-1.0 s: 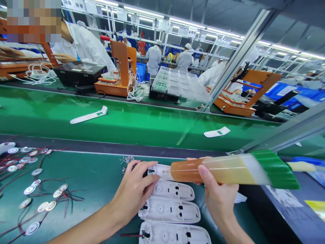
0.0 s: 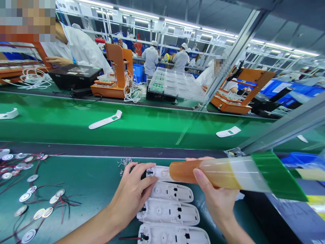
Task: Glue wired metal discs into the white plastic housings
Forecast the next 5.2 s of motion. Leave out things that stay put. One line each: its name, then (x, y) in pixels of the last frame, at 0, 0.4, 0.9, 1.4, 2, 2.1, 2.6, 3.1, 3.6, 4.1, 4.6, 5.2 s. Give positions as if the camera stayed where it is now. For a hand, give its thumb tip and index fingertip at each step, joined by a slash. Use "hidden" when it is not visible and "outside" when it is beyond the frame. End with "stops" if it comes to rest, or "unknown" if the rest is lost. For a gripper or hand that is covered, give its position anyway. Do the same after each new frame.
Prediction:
amber glue tube with green end: (235, 174) (235, 172) (233, 172) (236, 173) (236, 172) (236, 172) (232, 172) (232, 171) (235, 170) (278, 179) (254, 208) (242, 202)
left hand: (150, 178)/(159, 179) (150, 178)/(158, 179) (151, 177)/(159, 179) (151, 178)/(159, 179) (150, 178)/(159, 179) (150, 177)/(159, 178) (150, 178)/(158, 179) (150, 177)/(159, 179) (150, 177)/(158, 179) (151, 179)/(157, 172) (150, 192)/(155, 180) (150, 193)/(156, 180)
right hand: (195, 166)/(202, 160) (195, 166)/(201, 160) (195, 166)/(201, 160) (195, 165)/(202, 163) (194, 166)/(200, 161) (195, 166)/(200, 162) (194, 166)/(199, 163) (194, 165)/(200, 157) (200, 162)/(201, 162) (245, 164)/(240, 163) (201, 190)/(211, 187) (195, 187)/(204, 183)

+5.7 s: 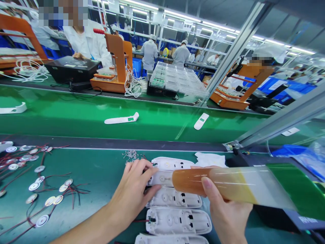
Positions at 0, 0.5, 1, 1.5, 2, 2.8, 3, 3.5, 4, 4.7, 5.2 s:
amber glue tube with green end: (248, 186) (245, 186) (251, 186) (279, 211) (260, 207) (264, 205) (260, 205) (267, 205) (301, 227) (283, 241) (286, 239)
left hand: (154, 182)/(160, 170) (154, 180)/(160, 169) (154, 180)/(160, 170) (155, 200)/(163, 184) (156, 199)/(162, 188) (155, 199)/(162, 188) (155, 198)/(163, 187) (156, 199)/(162, 187) (156, 213)/(166, 193) (158, 224)/(167, 209) (157, 222)/(167, 210)
right hand: (202, 173)/(211, 173) (200, 174)/(211, 171) (202, 175)/(212, 174) (234, 191)/(233, 184) (207, 190)/(218, 192) (212, 189)/(222, 189) (208, 188)/(218, 190) (214, 189)/(223, 190) (261, 209)/(253, 193) (224, 217)/(227, 200) (224, 216)/(237, 215)

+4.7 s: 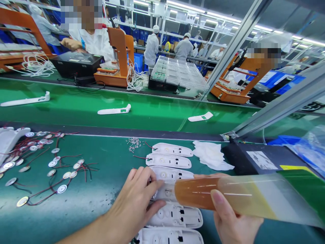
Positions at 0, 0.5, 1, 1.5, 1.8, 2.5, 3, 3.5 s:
amber glue tube with green end: (256, 196) (259, 195) (257, 196) (264, 197) (270, 197) (262, 228) (254, 221) (260, 222)
left hand: (158, 195)/(166, 183) (157, 194)/(166, 184) (158, 193)/(165, 184) (157, 192)/(165, 183) (156, 194)/(165, 182) (153, 216)/(162, 204) stops
right hand: (211, 181)/(217, 173) (212, 181)/(224, 184) (206, 182)/(216, 184) (216, 182)/(224, 186) (227, 183)/(231, 182) (215, 210)/(219, 192) (209, 212)/(220, 195) (214, 208)/(221, 197)

